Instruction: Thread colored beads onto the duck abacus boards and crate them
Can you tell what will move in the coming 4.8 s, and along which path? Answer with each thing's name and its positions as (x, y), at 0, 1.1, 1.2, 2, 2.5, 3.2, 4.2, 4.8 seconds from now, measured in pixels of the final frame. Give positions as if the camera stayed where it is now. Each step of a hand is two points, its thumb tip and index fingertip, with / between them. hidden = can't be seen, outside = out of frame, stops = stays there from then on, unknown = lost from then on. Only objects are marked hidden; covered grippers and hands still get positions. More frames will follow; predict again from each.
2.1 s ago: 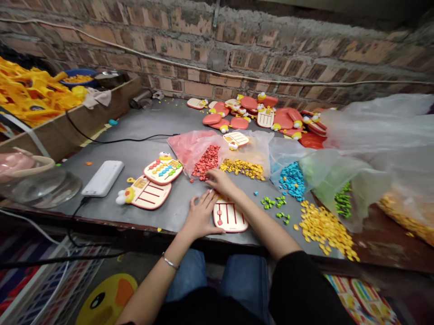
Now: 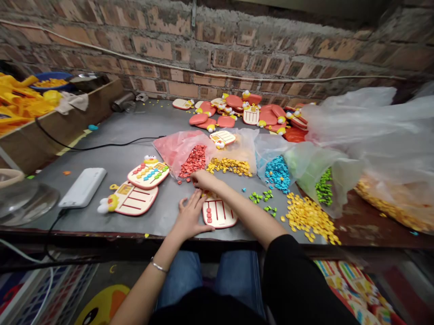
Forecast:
left hand: (214, 228)/(207, 197) (214, 228)/(211, 208) (214, 228)/(211, 207) (214, 230)/(211, 207) (213, 229)/(210, 197) (213, 229)/(212, 204) stops
right hand: (196, 183)/(192, 183) (228, 192)/(226, 192) (228, 193)/(228, 195) (231, 201)/(230, 202) (212, 203)/(211, 197) (231, 177)/(227, 176) (216, 209)/(212, 205) (226, 179)/(223, 178)

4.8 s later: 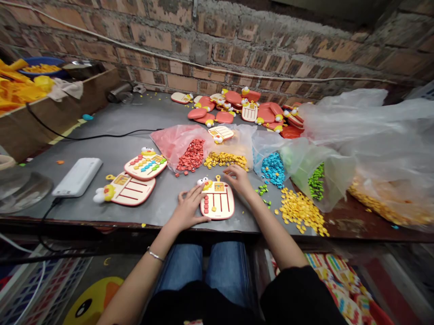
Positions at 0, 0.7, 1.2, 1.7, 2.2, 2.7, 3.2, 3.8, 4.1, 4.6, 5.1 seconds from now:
right hand: (223, 172)/(220, 171) (228, 188)/(224, 189) (214, 196)/(212, 197) (220, 165)/(216, 165) (226, 186)/(226, 189) (220, 195)/(217, 190) (215, 167)/(213, 166) (228, 185)/(227, 187) (226, 194)/(226, 197) (232, 181)/(229, 178) (262, 178)/(259, 176)

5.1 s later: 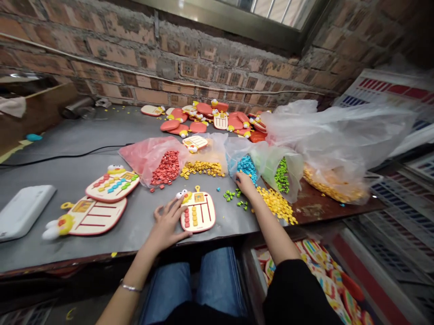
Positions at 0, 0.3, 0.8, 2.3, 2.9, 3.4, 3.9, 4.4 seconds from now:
blue bead: hidden (220, 187) hidden (202, 223) stops
left hand: (189, 231)/(188, 209) (196, 229)/(194, 205) (201, 228)/(195, 206) stops
right hand: (237, 181)/(235, 180) (223, 186)/(222, 185) (206, 198)/(206, 201) (205, 200)/(199, 196) (218, 200)/(215, 195) (238, 186)/(238, 184) (204, 198)/(201, 200) (204, 204)/(203, 208)

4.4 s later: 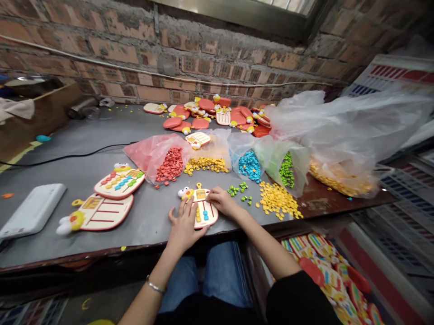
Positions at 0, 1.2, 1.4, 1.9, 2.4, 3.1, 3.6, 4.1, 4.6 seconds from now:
right hand: (209, 200)/(207, 204) (250, 176)/(246, 176) (232, 183)/(229, 181) (209, 198)/(207, 200) (205, 203)/(204, 198) (247, 188)/(244, 185) (208, 193)/(206, 195) (226, 191)/(223, 191) (208, 194)/(206, 195)

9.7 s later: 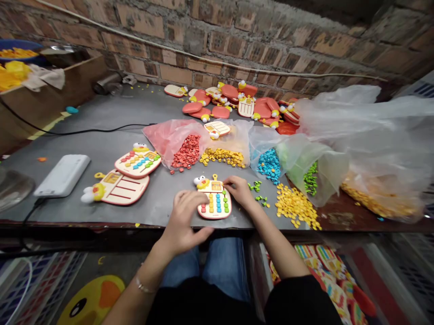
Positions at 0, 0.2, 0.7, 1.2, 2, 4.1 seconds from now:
right hand: (225, 185)/(224, 186) (224, 185)/(222, 187) (222, 188)/(221, 184) (220, 186)/(221, 186) (211, 207)/(206, 200) (321, 198)/(316, 194)

